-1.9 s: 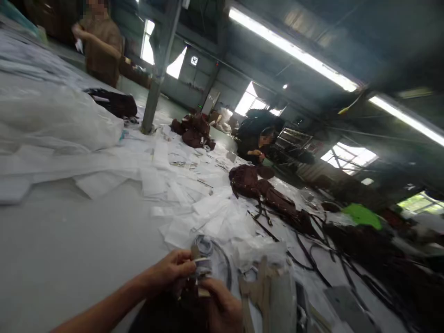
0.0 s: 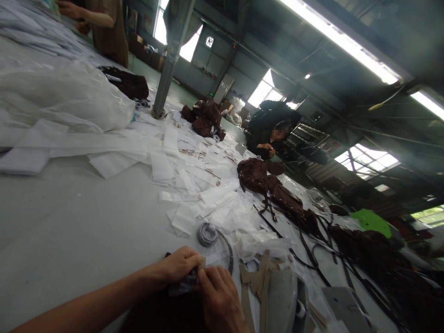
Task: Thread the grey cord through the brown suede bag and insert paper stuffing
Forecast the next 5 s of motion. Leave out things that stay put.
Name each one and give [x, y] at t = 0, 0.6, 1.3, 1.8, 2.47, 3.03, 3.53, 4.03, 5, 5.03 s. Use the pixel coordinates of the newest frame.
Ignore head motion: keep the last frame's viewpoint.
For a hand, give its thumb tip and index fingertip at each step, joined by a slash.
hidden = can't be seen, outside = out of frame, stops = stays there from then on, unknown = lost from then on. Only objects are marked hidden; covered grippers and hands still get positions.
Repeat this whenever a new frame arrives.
grey wrapped strap with buckle: [190, 280] [207, 265] [200, 270] [192, 273] [215, 271] [220, 278] [221, 278] [213, 275] stops
left hand: [204, 259]/[193, 268] [204, 271]/[215, 273] [203, 270]/[203, 280] [201, 267]/[202, 272] [202, 260]/[199, 266] [202, 264]/[198, 267] [204, 263]/[199, 267] [209, 269]/[207, 275] [206, 276]/[204, 284] [207, 276]/[205, 283]
right hand: [205, 281]/[196, 275] [214, 273]/[214, 243] [215, 270]/[205, 274] [217, 280]/[200, 270] [307, 317]/[299, 307] outside outside unknown

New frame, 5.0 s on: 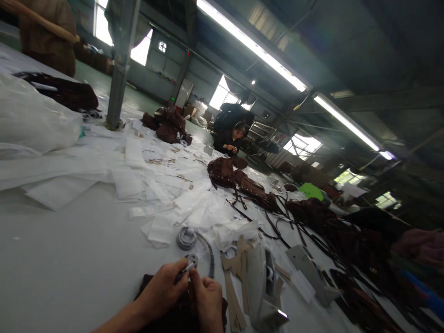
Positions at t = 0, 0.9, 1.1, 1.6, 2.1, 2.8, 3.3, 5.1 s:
brown suede bag: [179, 316] [179, 316] [179, 316] outside [151, 331] outside outside outside
coiled grey cord: [186, 238] [186, 238] [186, 238] [186, 238] [186, 238] [186, 238] [186, 238] [204, 287]
grey wrapped strap with buckle: [189, 265] [193, 263] [190, 279] [182, 258] [191, 283] stops
left hand: [189, 271]/[188, 279] [185, 253]/[184, 264] [185, 259]/[185, 259] [172, 241]/[174, 241] [183, 293]/[186, 280] [202, 292]/[191, 307] [191, 310]/[182, 321] [178, 302]/[175, 302]
right hand: [192, 266]/[195, 289] [191, 257]/[194, 258] [186, 260]/[182, 257] [226, 301]/[219, 318] outside outside outside [196, 307]/[198, 295]

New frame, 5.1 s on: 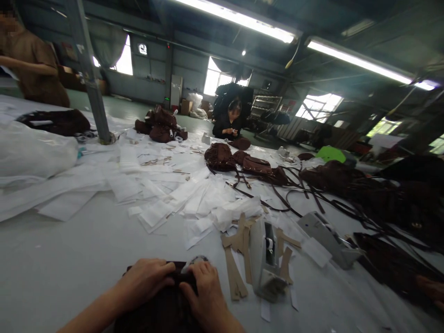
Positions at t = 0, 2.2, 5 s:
brown suede bag: [163, 307] [173, 324] hidden
right hand: [188, 280]/[189, 270] outside [163, 201]/[165, 199]

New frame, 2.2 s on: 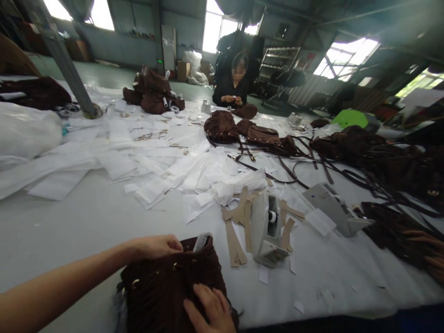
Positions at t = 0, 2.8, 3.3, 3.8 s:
brown suede bag: [173, 291] hidden [159, 242] [143, 277]
white paper sheet: hidden [157, 184] [163, 218] [174, 285]
right hand: outside/[187, 303] [159, 177]/[162, 175] unknown

